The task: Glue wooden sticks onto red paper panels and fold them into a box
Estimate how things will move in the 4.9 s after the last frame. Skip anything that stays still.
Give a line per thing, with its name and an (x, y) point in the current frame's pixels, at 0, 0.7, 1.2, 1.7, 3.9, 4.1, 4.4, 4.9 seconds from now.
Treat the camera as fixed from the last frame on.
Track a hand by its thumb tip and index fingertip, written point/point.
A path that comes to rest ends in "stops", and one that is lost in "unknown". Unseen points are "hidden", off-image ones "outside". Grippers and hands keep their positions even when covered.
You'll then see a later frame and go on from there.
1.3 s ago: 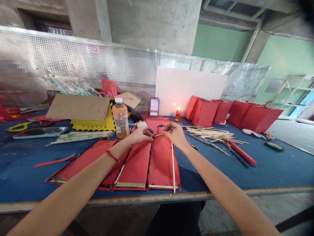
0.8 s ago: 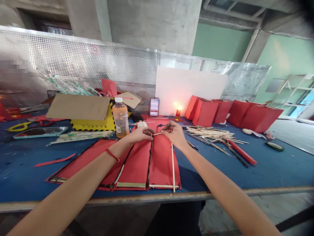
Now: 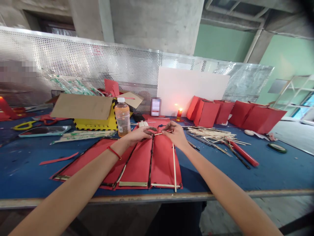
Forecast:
left hand: (155, 139)/(157, 131) (154, 137)/(153, 129) (153, 137)/(152, 128) (153, 137)/(152, 128) (152, 136)/(151, 128) (152, 136)/(151, 127) (152, 136)/(151, 127) (153, 137)/(152, 130)
right hand: (162, 131)/(166, 130) (157, 135)/(160, 130) (156, 133)/(155, 130) (156, 134)/(156, 131) (156, 132)/(154, 129) (155, 132)/(154, 129) (155, 132)/(154, 130) (158, 130)/(158, 126)

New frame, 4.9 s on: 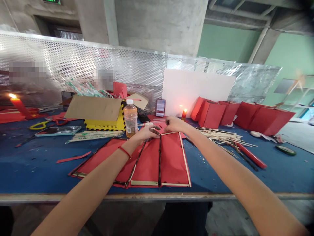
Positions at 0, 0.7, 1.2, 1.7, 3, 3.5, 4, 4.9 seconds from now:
long glue tool with blue tip: hidden (196, 118) (198, 124) (196, 121) (201, 113) (199, 120) (197, 123) (197, 123)
loose red paper sheet: (161, 126) (161, 126) (169, 127) (174, 128) (168, 129) stops
left hand: (160, 138)/(160, 130) (162, 137)/(165, 135) unknown
right hand: (165, 131)/(165, 127) (202, 108)/(193, 121) (200, 117)/(192, 128) (201, 118)/(195, 128) (202, 119)/(199, 118) (198, 122)/(197, 123) (197, 124)/(193, 124) (197, 125)/(193, 123)

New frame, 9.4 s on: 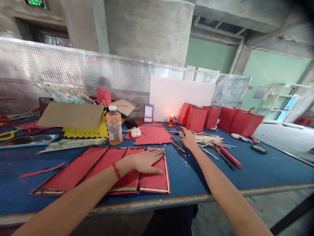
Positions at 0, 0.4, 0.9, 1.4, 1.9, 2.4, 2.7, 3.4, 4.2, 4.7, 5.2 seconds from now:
long glue tool with blue tip: (181, 128) (181, 128) (180, 128) (180, 128) (180, 128) (181, 128) (182, 126) (173, 138) (168, 143) (170, 141) (164, 162)
left hand: (163, 173)/(165, 154) (163, 173)/(165, 154) (163, 173)/(165, 154) (164, 173)/(165, 154) (163, 173)/(165, 154) (164, 173)/(165, 154) (161, 173)/(164, 154) (140, 166)/(134, 157) (139, 167)/(135, 159) (139, 169)/(132, 161) (139, 170)/(132, 164)
right hand: (181, 131)/(179, 127) (181, 131)/(179, 127) (181, 131)/(179, 127) (181, 131)/(179, 127) (181, 131)/(179, 127) (181, 131)/(178, 127) (182, 128)/(180, 125) (185, 119)/(183, 129) (178, 123)/(177, 134) (182, 123)/(178, 135) unknown

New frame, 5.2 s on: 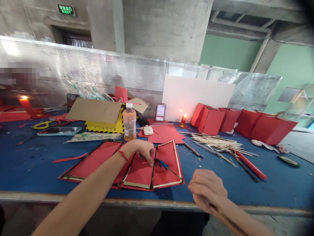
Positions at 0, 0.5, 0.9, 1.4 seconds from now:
long glue tool with blue tip: (179, 163) (170, 193) (187, 172) (190, 152)

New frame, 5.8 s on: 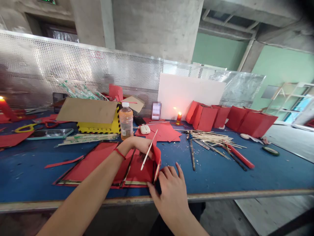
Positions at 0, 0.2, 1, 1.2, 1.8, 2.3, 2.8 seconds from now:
red paper panels with stick frame: (120, 165) (120, 165) (123, 166) (123, 166) (133, 169) stops
right hand: (151, 181)/(154, 180) (154, 179)/(154, 178) (157, 180)/(155, 180) (156, 180)/(155, 181) (188, 174)/(187, 164) (185, 184)/(179, 175) (187, 184)/(179, 175)

